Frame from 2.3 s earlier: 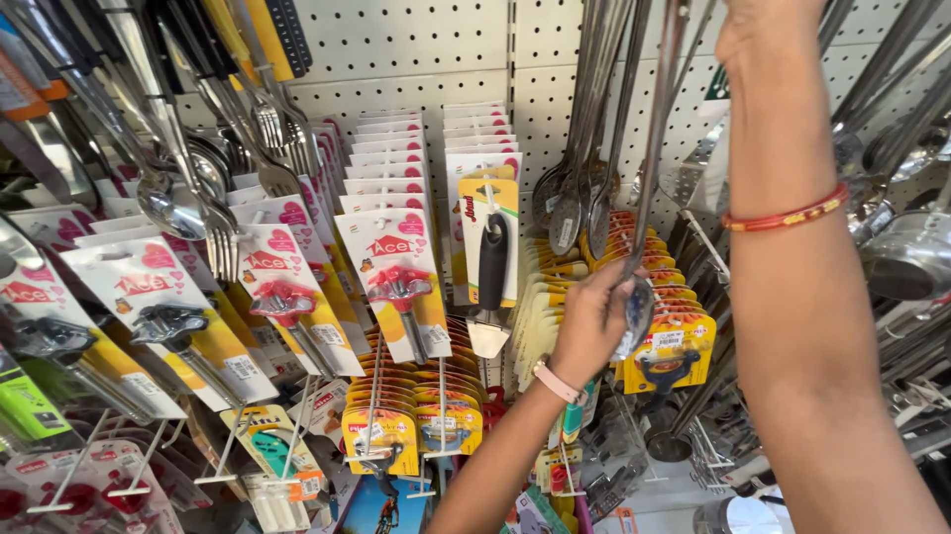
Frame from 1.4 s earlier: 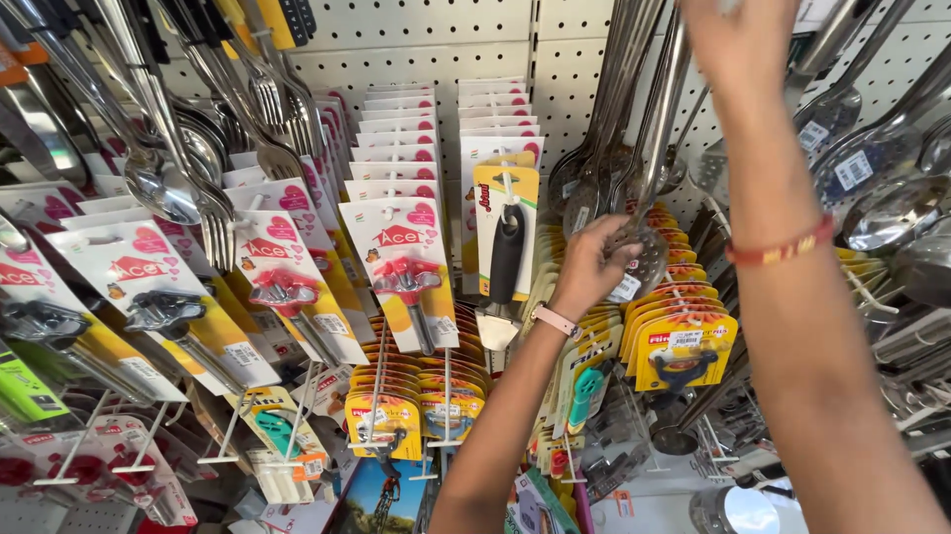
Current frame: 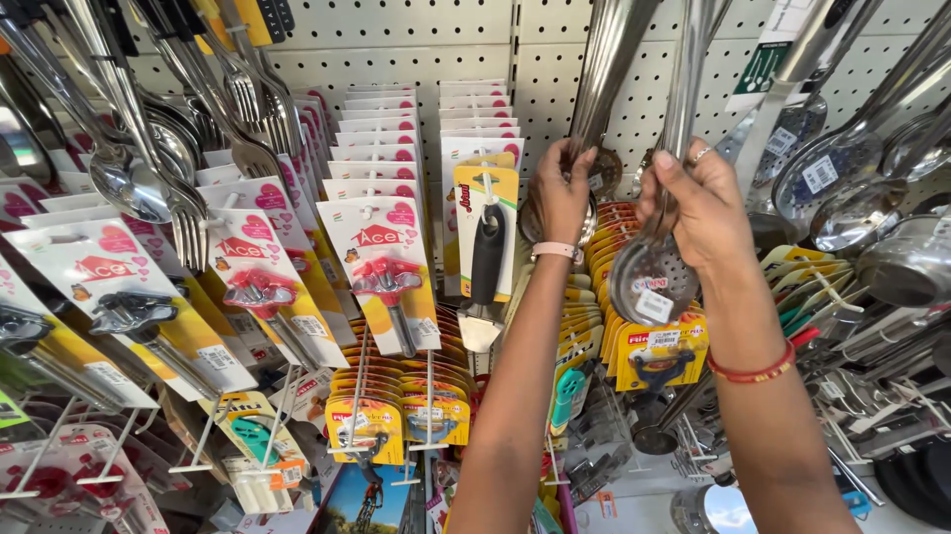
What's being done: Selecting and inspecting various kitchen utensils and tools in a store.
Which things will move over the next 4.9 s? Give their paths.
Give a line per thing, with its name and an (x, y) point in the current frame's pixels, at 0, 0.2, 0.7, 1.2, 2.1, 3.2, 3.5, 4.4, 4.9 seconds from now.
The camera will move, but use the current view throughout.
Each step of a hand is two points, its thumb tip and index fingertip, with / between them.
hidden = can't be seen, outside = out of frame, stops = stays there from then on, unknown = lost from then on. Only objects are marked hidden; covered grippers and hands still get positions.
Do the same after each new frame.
perforated steel skimmer: (672, 178) (674, 184) (630, 158) (613, 150) (619, 131) (647, 63) (631, 59) (629, 59) (630, 45)
bunch of steel skimmers: (591, 111) (592, 111) (596, 124) (588, 129) (594, 100) (620, 6) (620, 6) (608, 34) (610, 31)
left hand: (590, 149)/(576, 148) (600, 148)/(579, 131) (601, 170)/(592, 150) (618, 173)/(598, 126) (646, 161)/(612, 109) (631, 177)/(611, 152) (602, 178)/(593, 162) (584, 176)/(554, 165) (598, 167)/(541, 126)
right hand: (659, 155)/(660, 163) (658, 156)/(659, 166) (615, 166)/(616, 156) (630, 158)/(632, 128) outside/(629, 0) (631, 78)/(649, 64) (616, 117)/(631, 96) (600, 167)/(616, 136) (589, 153)/(641, 98)

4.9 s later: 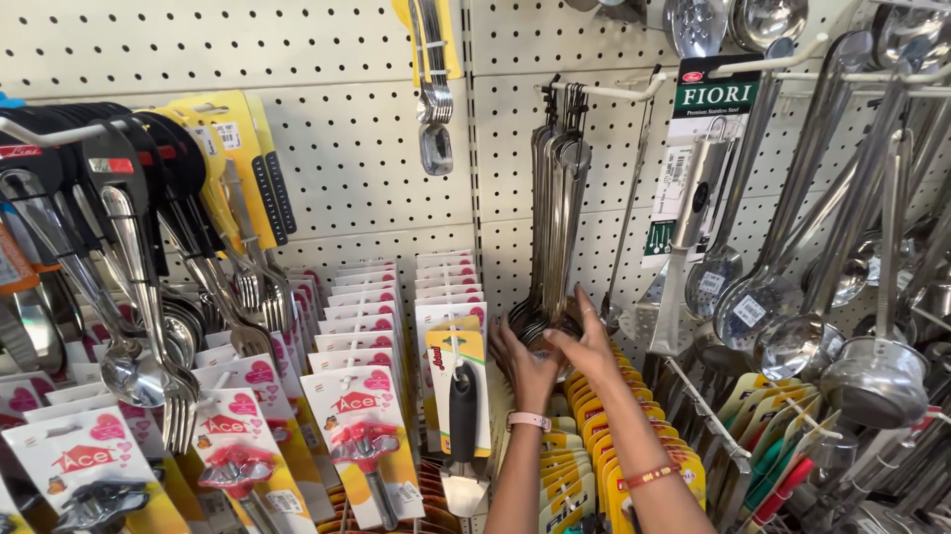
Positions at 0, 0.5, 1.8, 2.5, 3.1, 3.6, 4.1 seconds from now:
Fiori potato masher on card: (691, 208) (691, 208) (691, 208) (685, 207) (752, 204) (848, 255) (699, 378)
left hand: (559, 340)/(506, 314) (560, 346)/(511, 309) (581, 405)/(527, 356) (636, 343)/(608, 307) (735, 239)/(710, 214) (805, 268)/(780, 252) (650, 386)/(663, 397)
right hand: (548, 330)/(580, 284) (522, 317)/(548, 277) (642, 329)/(697, 302) (670, 321)/(693, 286) (708, 347)/(735, 305) (755, 433)/(791, 385) outside/(690, 488)

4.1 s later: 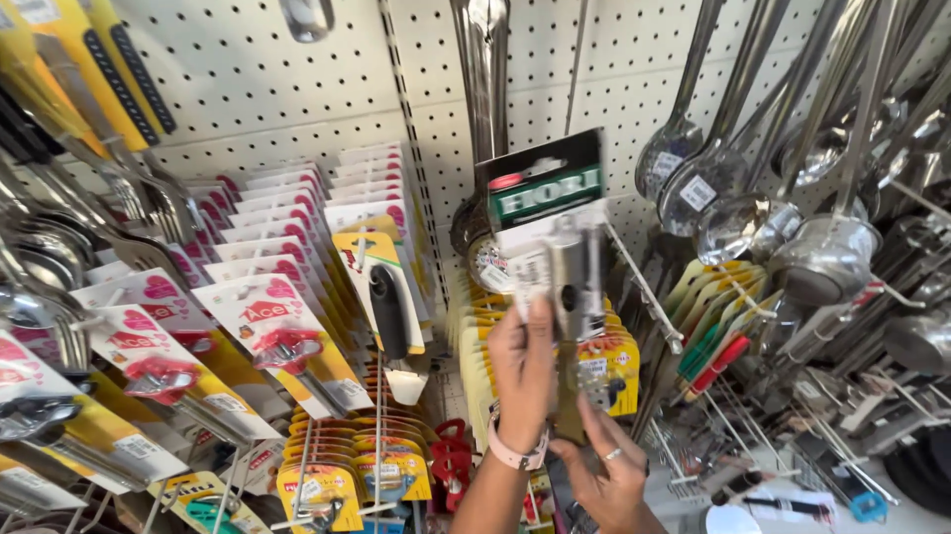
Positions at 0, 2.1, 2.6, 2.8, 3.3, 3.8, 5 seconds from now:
Fiori potato masher on card: (568, 304) (536, 353) (575, 352) (584, 366) (600, 380) (621, 380) (630, 360)
small long-handled steel ladle: (576, 74) hidden hidden hidden (824, 149) (855, 117) hidden
left hand: (540, 304)/(559, 313) (515, 334)/(537, 344) (552, 335)/(566, 362) (563, 348)/(577, 374) (581, 361)/(599, 377) (601, 360)/(621, 373) (613, 344)/(631, 358)

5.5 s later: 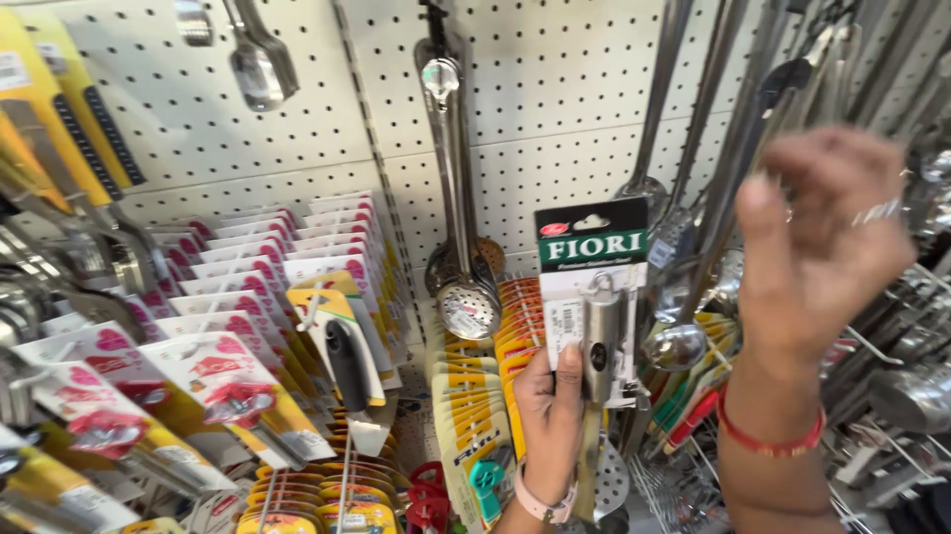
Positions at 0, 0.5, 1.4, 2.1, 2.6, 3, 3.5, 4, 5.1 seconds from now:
Fiori potato masher on card: (599, 360) (619, 272) (619, 149) (559, 96) (557, 81) (559, 65) (556, 51) stops
small long-handled steel ladle: (721, 215) (721, 215) (721, 215) (721, 215) (721, 215) (721, 215) (721, 215) (721, 215) (600, 212)
left hand: (572, 348)/(592, 349) (591, 251)/(603, 270) (598, 136)/(626, 147) (569, 154)/(539, 120) (585, 205)/(532, 137) (584, 209)/(543, 146) (599, 217)/(569, 160) (657, 289)/(648, 231) (637, 331)/(645, 309)
right hand: (752, 184)/(778, 159) (633, 220)/(738, 103) (615, 51)/outside (561, 47)/outside (553, 39)/outside (556, 30)/outside (580, 109)/(608, 61) (655, 252)/(665, 231) (712, 221)/(778, 157)

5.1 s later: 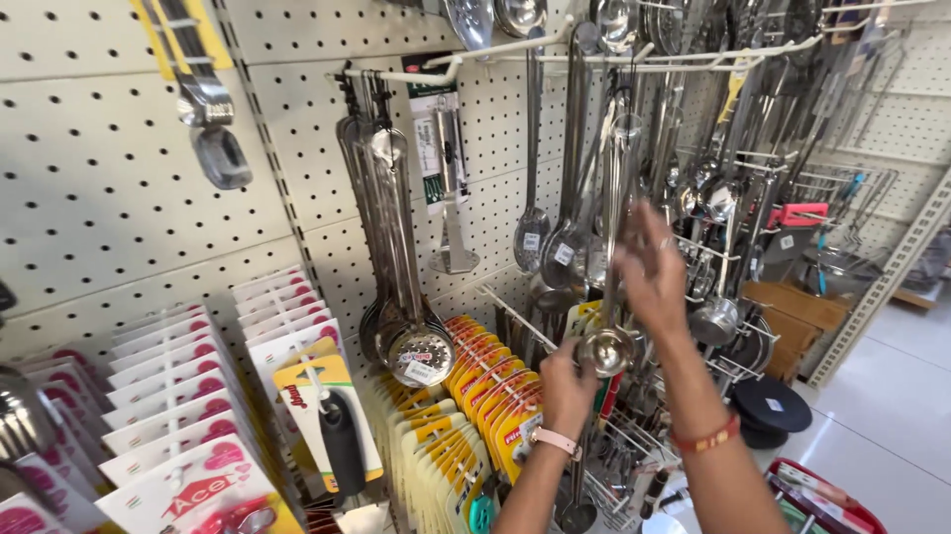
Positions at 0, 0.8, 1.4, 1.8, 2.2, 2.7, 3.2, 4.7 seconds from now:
small long-handled steel ladle: (615, 245) (734, 179) (704, 181) (679, 172) (650, 168) (646, 166) (610, 168) (633, 215)
left hand: (589, 359)/(586, 339) (653, 252)/(637, 225) (634, 59)/(620, 66) (611, 33)/(611, 20) (594, 70)/(577, 69) (581, 147)/(568, 137) (558, 154)/(549, 142) (601, 321)/(586, 288)
right hand: (621, 250)/(642, 198) (642, 76)/(646, 69) (635, 75)/(631, 69) (623, 53)/(625, 48) (595, 93)/(596, 85) (584, 149)/(577, 124) (565, 141)/(554, 128) (620, 297)/(604, 280)

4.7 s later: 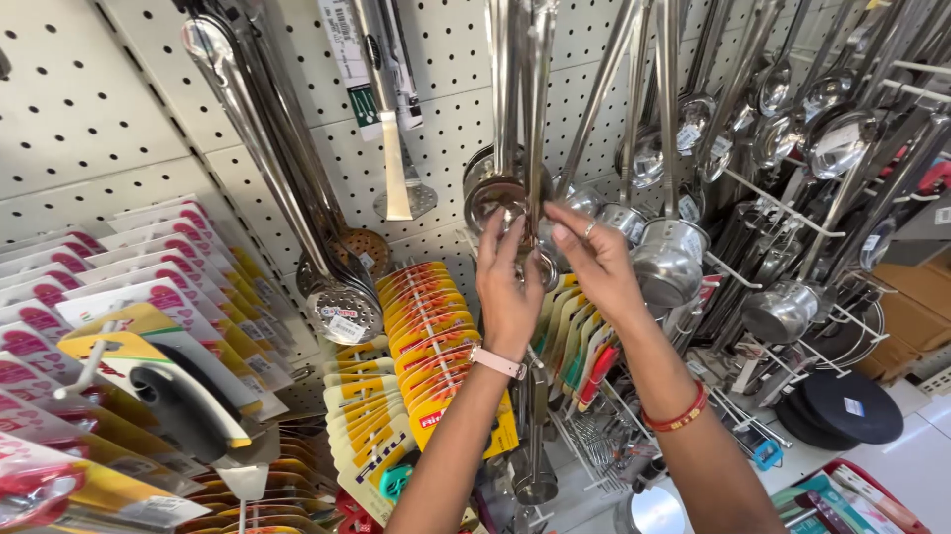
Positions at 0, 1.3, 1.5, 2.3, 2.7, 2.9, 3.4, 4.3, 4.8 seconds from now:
steel pot-shaped dipper ladle: (670, 215) (647, 217) (647, 216) (657, 202) (648, 179) (644, 198) (655, 214) (653, 212) (665, 205)
left hand: (529, 256)/(517, 215) (579, 315)/(570, 283) (600, 283)/(591, 245) (671, 21)/outside (643, 35)/outside (648, 7)/outside outside outside outside
right hand: (557, 233)/(549, 209) (620, 289)/(655, 246) (618, 286)/(658, 245) (622, 272)/(657, 232) (613, 200)/(655, 157) (625, 186)/(654, 150) (646, 22)/outside outside outside

